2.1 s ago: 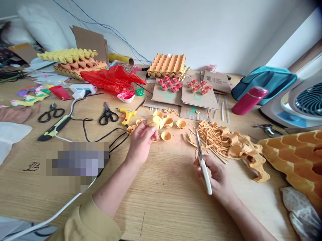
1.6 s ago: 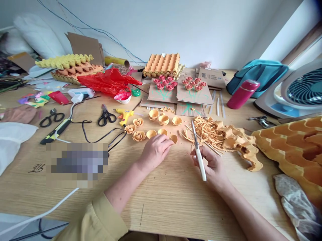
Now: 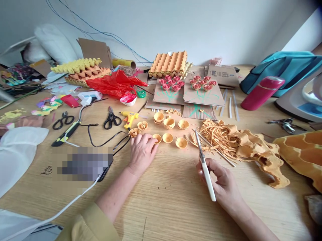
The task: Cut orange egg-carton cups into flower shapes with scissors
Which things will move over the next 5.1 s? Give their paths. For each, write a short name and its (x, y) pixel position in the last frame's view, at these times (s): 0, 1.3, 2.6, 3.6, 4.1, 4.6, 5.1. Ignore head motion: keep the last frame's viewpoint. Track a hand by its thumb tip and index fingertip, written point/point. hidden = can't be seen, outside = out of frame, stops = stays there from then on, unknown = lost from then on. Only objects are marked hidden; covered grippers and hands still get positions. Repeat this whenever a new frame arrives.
white-handled scissors: (204, 164) (193, 175) (193, 178) (191, 179) (194, 174) stops
orange egg-carton cup: (156, 139) (169, 142) (176, 146) (167, 139) (166, 143) (171, 148) (171, 144)
left hand: (157, 144)/(157, 143) (165, 147)/(164, 147) (171, 149)/(170, 152) (162, 142)/(162, 145) (158, 140)/(159, 145) (162, 142)/(164, 147) (169, 146)/(169, 151)
right hand: (198, 169)/(200, 175) (189, 185)/(196, 192) (188, 187)/(193, 195) (184, 189)/(197, 195) (192, 183)/(196, 195) (191, 187)/(192, 196) (187, 183)/(194, 189)

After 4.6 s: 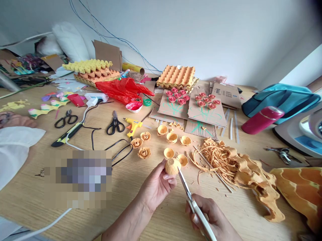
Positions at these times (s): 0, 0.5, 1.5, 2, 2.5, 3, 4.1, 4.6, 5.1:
left hand: (166, 160)/(166, 165) (172, 168)/(171, 171) (177, 171)/(175, 175) (179, 172)/(176, 178) (179, 174)/(176, 180) (180, 176)/(176, 179) (165, 170)/(167, 170) (174, 174)/(172, 176) (177, 177)/(173, 177)
right hand: (191, 215)/(190, 221) (185, 206)/(191, 213) (187, 210)/(188, 214) (187, 212)/(186, 213) (188, 213)/(187, 216) (187, 212)/(189, 221) (190, 215)/(196, 225) (184, 216)/(188, 220) (185, 218)/(186, 221)

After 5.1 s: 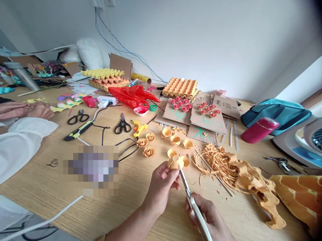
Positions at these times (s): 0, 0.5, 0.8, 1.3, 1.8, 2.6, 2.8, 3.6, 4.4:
left hand: (182, 170)/(177, 172) (183, 172)/(179, 174) (184, 172)/(180, 174) (185, 172)/(180, 174) (184, 172)/(180, 173) (172, 167)/(173, 167) (173, 166)/(176, 167) (182, 174)/(179, 175) (183, 173)/(179, 177)
right hand: (188, 211)/(188, 218) (189, 211)/(187, 216) (187, 209)/(186, 216) (187, 207)/(186, 215) (188, 208)/(191, 220) (193, 209)/(193, 222) (189, 209)/(191, 218) (190, 207)/(198, 212) (190, 214)/(189, 216)

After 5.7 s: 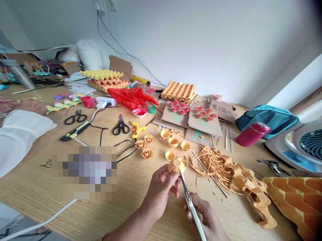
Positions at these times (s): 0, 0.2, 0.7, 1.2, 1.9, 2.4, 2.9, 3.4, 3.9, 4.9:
white-handled scissors: (189, 201) (189, 201) (190, 201) (189, 202) (187, 201) (188, 201) (188, 202) (189, 201) (189, 203) (219, 182)
orange egg-carton cup: (177, 167) (177, 167) (175, 166) (170, 164) (174, 166) (175, 166) (176, 167) (176, 166) (175, 164) (193, 182)
left hand: (182, 173)/(177, 179) (181, 173)/(176, 179) (180, 172)/(177, 176) (168, 167)/(169, 170) (171, 170)/(173, 170) (178, 172)/(176, 174) (179, 174)/(176, 177) (179, 173)/(176, 176) (176, 172)/(175, 173) (190, 190)/(189, 188)
right hand: (185, 211)/(186, 217) (185, 210)/(187, 218) (186, 208)/(193, 222) (185, 212)/(189, 221) (182, 211)/(193, 218) (183, 210)/(185, 216) (184, 211)/(186, 217) (185, 212)/(191, 222) (182, 214)/(192, 223) (206, 192)/(204, 180)

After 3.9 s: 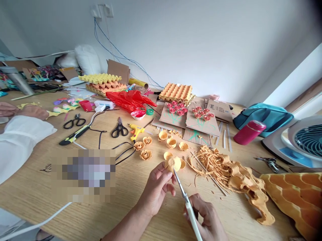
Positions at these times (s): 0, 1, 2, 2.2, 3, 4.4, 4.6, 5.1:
white-handled scissors: (187, 202) (216, 181) (216, 179) (217, 180) (217, 179) (210, 182) (207, 183) (201, 188)
orange egg-carton cup: (173, 164) (190, 181) (192, 183) (192, 183) (168, 166) hidden hidden (159, 157)
orange egg-carton cup: (168, 155) (168, 155) (168, 155) (168, 155) (168, 155) (168, 155) (169, 155) (182, 166)
left hand: (174, 172)/(173, 173) (188, 189)/(187, 187) (190, 187)/(187, 190) (190, 186)/(186, 191) (168, 171)/(172, 171) (166, 161)/(168, 161) (168, 162)/(170, 162) (181, 169)/(179, 171)
right hand: (180, 213)/(191, 222) (203, 190)/(201, 179) (203, 187)/(202, 178) (204, 188)/(203, 179) (205, 186)/(204, 178) (200, 191)/(196, 185) (198, 193)/(194, 186) (194, 197)/(190, 194)

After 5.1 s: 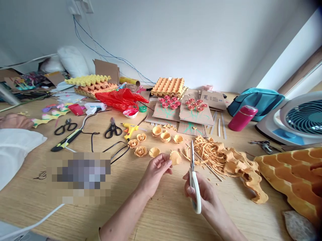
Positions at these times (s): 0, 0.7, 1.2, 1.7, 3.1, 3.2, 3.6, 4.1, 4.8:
white-handled scissors: (194, 177) (182, 185) (182, 187) (182, 185) (182, 186) stops
orange egg-carton cup: (175, 158) (162, 150) (168, 154) (169, 155) (161, 152) (160, 153) (159, 153) (164, 153) (163, 154)
left hand: (173, 161)/(172, 163) (160, 155)/(158, 156) (165, 158)/(165, 161) (166, 159)/(164, 162) (158, 155)/(156, 157) (156, 155)/(154, 156) (155, 154)/(153, 155) (167, 160)/(166, 161) (167, 159)/(166, 161)
right hand: (187, 186)/(184, 183) (178, 197)/(182, 204) (177, 195)/(182, 204) (179, 194)/(182, 204) (180, 193)/(183, 206) (179, 194)/(182, 206) (178, 196)/(183, 208) (177, 194)/(181, 205) (177, 197)/(179, 206)

